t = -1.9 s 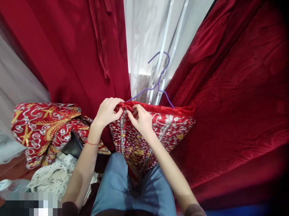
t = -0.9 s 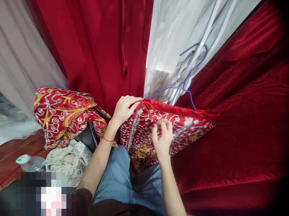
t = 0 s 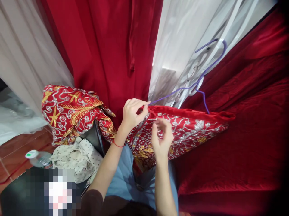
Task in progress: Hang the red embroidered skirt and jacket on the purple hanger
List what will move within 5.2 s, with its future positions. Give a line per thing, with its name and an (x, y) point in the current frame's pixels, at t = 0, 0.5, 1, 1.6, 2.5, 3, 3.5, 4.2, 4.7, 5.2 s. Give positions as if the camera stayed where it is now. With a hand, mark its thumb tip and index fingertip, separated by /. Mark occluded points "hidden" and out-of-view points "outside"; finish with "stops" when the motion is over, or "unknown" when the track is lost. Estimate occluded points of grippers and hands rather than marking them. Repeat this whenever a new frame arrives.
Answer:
red embroidered skirt: (178, 132) (177, 131) (176, 128) (173, 133) (174, 129) (176, 129) (177, 129) (176, 130) (156, 143) (148, 155)
purple wire hanger: (193, 89) (193, 89) (193, 89) (193, 89) (193, 89) (193, 89) (193, 89) (194, 91) (187, 88) (184, 91)
left hand: (146, 105)/(150, 105) (144, 110)/(151, 106) (142, 114)/(151, 104) (146, 114)/(151, 105) (150, 108)/(150, 105) (152, 106)/(149, 107) (152, 104)/(150, 106) (147, 107)/(149, 105) (128, 119)/(131, 122) (129, 120)/(132, 122)
right hand: (155, 125)/(155, 120) (144, 124)/(144, 120) (164, 135)/(161, 139) (144, 152)/(142, 154) (145, 112)/(146, 113) (147, 113)/(146, 115) (144, 120)/(142, 125) (148, 134)/(146, 138) (188, 133)/(204, 121) (165, 173)/(170, 153)

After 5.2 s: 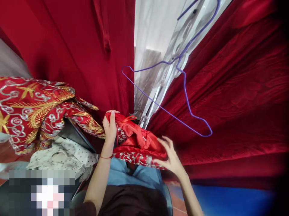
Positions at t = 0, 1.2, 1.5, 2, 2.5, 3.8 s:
red embroidered skirt: (138, 144) (143, 153) (141, 143) (135, 147) (134, 144) (153, 120)
left hand: (112, 111)/(117, 114) (128, 169)/(125, 155) (149, 149)/(141, 132) (128, 166)/(132, 161) (131, 153)/(131, 151) (129, 80)/(130, 76)
right hand: (155, 157)/(159, 138) (175, 136)/(173, 137) (159, 136)/(157, 136) (164, 137)/(162, 138) (162, 139)/(161, 139) unknown

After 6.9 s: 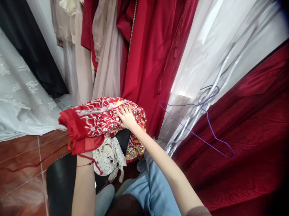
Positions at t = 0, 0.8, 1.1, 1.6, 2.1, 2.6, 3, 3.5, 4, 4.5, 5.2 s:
red embroidered skirt: (102, 119) (142, 105) (168, 119) (166, 138) (166, 122) (151, 114) (155, 121) (171, 149) (169, 138) stops
right hand: (121, 122)/(117, 110) (159, 88)/(154, 84) unknown

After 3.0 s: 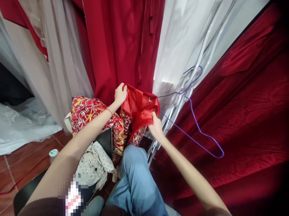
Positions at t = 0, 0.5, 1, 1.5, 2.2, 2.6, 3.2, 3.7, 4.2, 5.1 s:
red embroidered skirt: (135, 117) (157, 144) (154, 133) (154, 135) (154, 133) (153, 134) (153, 129) (153, 127) (160, 130) (163, 130)
purple wire hanger: (184, 101) (184, 101) (183, 98) (184, 103) (186, 102) (188, 104) (187, 103) (187, 103) (187, 104) (188, 105)
left hand: (125, 85)/(127, 88) (148, 110)/(143, 103) (150, 102)/(153, 94) (149, 106)/(154, 98) (146, 104)/(145, 102) (145, 105)/(144, 105) (142, 95)/(144, 94) (144, 93)/(146, 93) unknown
right hand: (149, 119)/(149, 118) (195, 162)/(192, 165) (190, 152)/(183, 150) (192, 153)/(190, 158) (194, 149)/(192, 150) (195, 151)/(192, 150) (182, 139)/(182, 143) (189, 145)/(188, 147) (197, 149)/(194, 149) (219, 154)/(215, 153)

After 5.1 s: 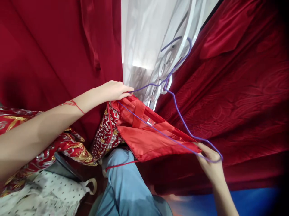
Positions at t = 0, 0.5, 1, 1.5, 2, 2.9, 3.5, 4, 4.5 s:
red embroidered skirt: (140, 132) (144, 138) (154, 130) (140, 124) (129, 122) (137, 123) (144, 121) (155, 125) (148, 128)
purple wire hanger: (165, 96) (164, 94) (165, 88) (162, 85) (165, 84) (164, 83) (164, 85) (172, 84) (171, 87)
left hand: (129, 94)/(131, 93) (132, 94)/(131, 93) (131, 95)/(131, 94) (127, 94)/(128, 92) (113, 72)/(118, 69) (123, 90)/(122, 88) (122, 86)/(121, 86) (130, 95)/(126, 95) (134, 92)/(126, 96)

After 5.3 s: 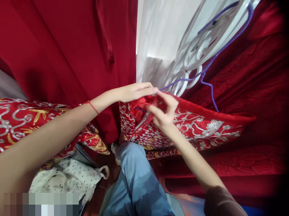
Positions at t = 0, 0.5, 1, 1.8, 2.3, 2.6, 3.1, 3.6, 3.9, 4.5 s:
red embroidered skirt: (181, 127) (170, 134) (177, 127) (179, 127) (179, 127) (179, 126) (180, 127) (179, 127) (181, 127) (181, 126)
left hand: (159, 89)/(155, 96) (161, 97)/(157, 98) (162, 89)/(148, 104) (160, 87)/(145, 100) (160, 88)/(145, 100) (160, 88)/(145, 100) (161, 88)/(144, 100) (160, 89)/(144, 100) (160, 89)/(144, 99) (161, 88)/(149, 100)
right hand: (149, 107)/(147, 102) (152, 84)/(149, 70) (133, 130)/(134, 132) (135, 127)/(133, 131) (137, 127)/(135, 128) (136, 126)/(135, 127) (137, 126)/(135, 127) (139, 126)/(136, 127) (140, 126)/(137, 128) (137, 126)/(136, 126)

